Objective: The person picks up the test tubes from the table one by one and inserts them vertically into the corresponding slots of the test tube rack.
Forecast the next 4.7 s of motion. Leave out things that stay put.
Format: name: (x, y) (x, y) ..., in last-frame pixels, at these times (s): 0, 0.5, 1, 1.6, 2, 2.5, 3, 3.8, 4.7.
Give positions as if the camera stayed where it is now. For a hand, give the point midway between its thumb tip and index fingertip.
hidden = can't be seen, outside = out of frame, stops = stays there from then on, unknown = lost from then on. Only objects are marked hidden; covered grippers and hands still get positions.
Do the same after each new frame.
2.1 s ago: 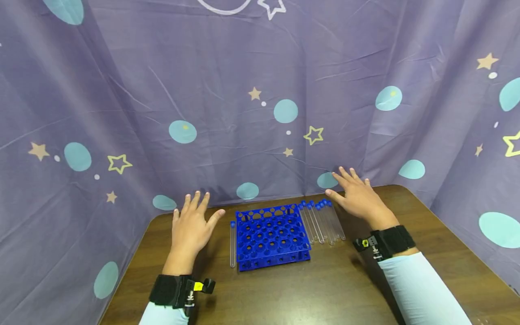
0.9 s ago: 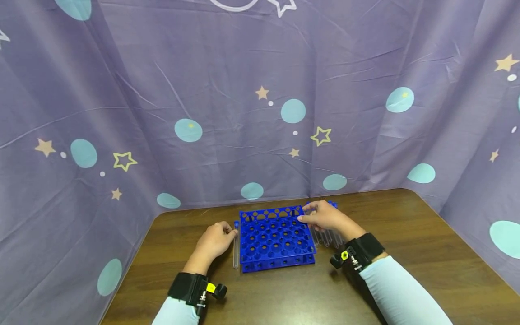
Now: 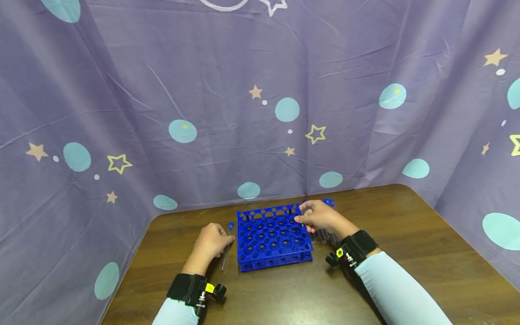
clear test tube with blue cap: (227, 247) (225, 244) (214, 222) (223, 196) (234, 197) (235, 198) (237, 202) (240, 208) (239, 207)
left hand: (224, 242) (220, 237) (210, 214) (215, 193) (226, 193) (227, 195) (230, 199) (233, 204) (233, 206)

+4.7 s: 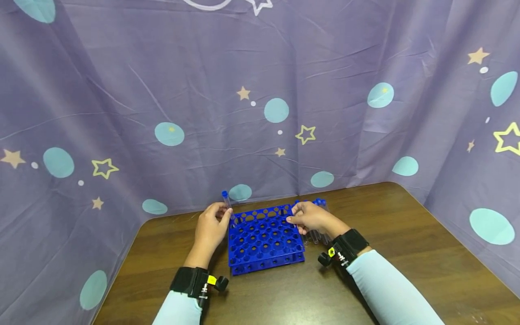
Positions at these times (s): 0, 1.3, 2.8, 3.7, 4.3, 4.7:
left hand: (224, 208) (223, 236) stops
right hand: (283, 218) (283, 218) (323, 207) stops

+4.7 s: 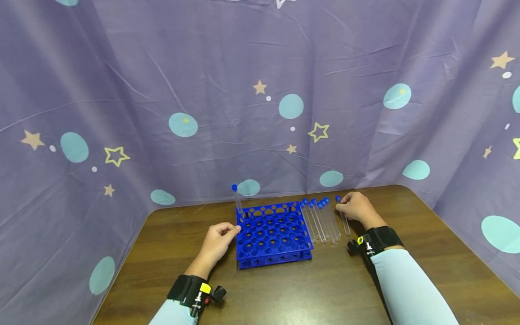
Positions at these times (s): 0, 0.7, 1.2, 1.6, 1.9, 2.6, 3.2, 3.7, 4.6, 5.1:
clear test tube with blue cap: (344, 216) (339, 202) (317, 190) (299, 183) (278, 182) (253, 192) (250, 202) stops
right hand: (334, 207) (331, 190) (311, 176) (294, 171) (274, 172) (248, 181) (243, 194) (244, 197) (277, 191) (316, 191)

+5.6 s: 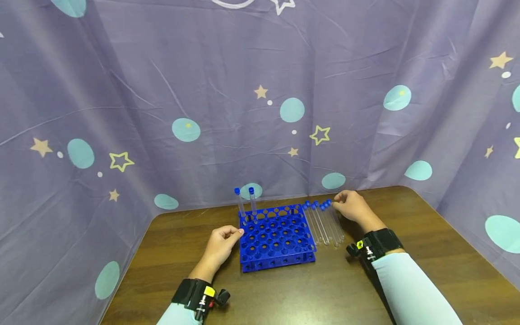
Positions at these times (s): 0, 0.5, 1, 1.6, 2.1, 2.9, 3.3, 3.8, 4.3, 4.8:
clear test tube with blue cap: (336, 222) (336, 222) (337, 222) (339, 221) (340, 221) (340, 219) (340, 218) (340, 216) (338, 211) (338, 204)
right hand: (327, 202) (327, 208) (328, 210) (329, 210) (330, 211) (331, 210) (331, 209) (331, 206) (330, 199) (332, 193)

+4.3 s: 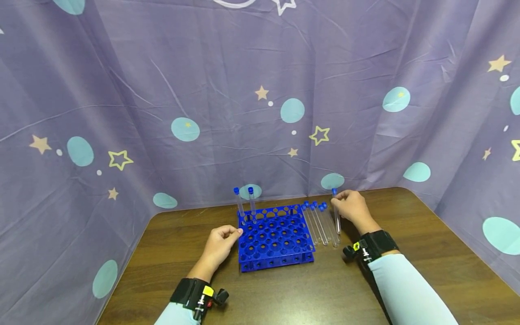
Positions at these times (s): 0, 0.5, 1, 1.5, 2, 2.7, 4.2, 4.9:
clear test tube with blue cap: (337, 211) (337, 205) (336, 195) (330, 188) (308, 188) (271, 190) (265, 204) (264, 204)
right hand: (329, 200) (331, 193) (333, 185) (327, 180) (307, 179) (267, 181) (257, 199) (276, 197)

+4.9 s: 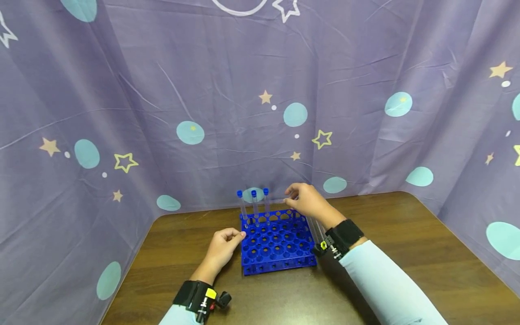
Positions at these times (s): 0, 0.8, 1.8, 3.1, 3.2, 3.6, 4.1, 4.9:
clear test tube with blue cap: (335, 227) (335, 227) (333, 227) (338, 225) (338, 225) (339, 225) (337, 221) (335, 203)
right hand: (279, 200) (320, 206) (325, 216) (328, 217) (328, 217) (329, 216) (329, 211) (331, 191)

